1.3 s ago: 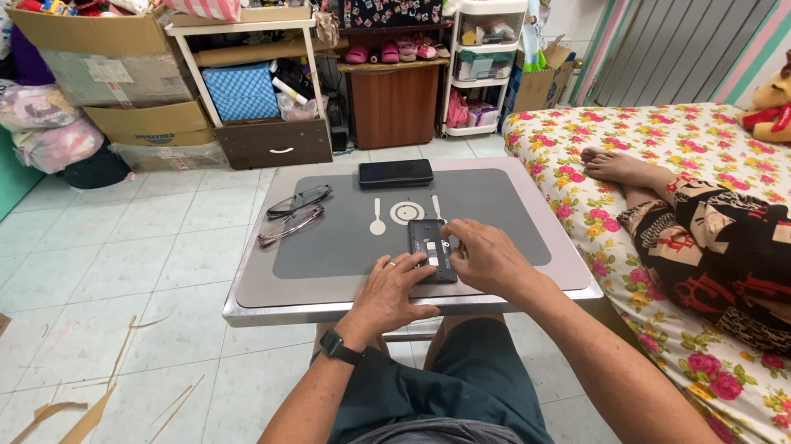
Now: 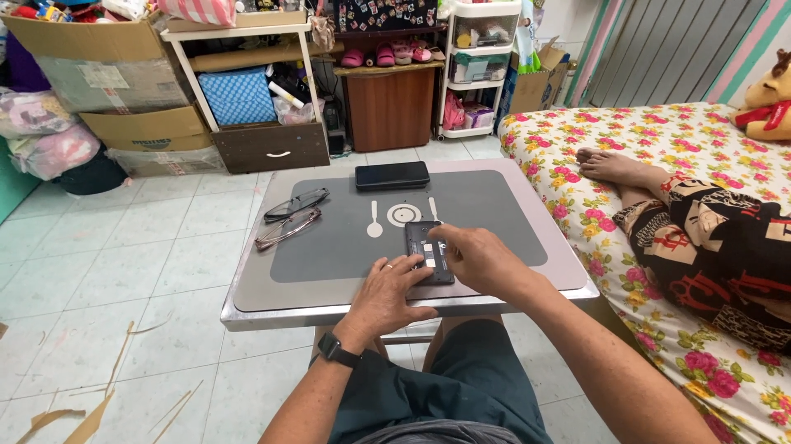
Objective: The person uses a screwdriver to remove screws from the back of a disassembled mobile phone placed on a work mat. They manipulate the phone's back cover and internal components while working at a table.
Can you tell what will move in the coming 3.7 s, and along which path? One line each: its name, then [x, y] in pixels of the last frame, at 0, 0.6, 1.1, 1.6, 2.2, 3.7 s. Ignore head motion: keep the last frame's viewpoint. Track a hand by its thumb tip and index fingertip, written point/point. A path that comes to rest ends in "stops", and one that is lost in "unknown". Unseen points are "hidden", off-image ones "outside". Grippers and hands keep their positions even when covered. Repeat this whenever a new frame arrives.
right hand: [454, 258]/[428, 235] [450, 258]/[431, 244] [455, 256]/[442, 252] [449, 250]/[454, 252] [452, 255]/[435, 238] [450, 256]/[429, 234]

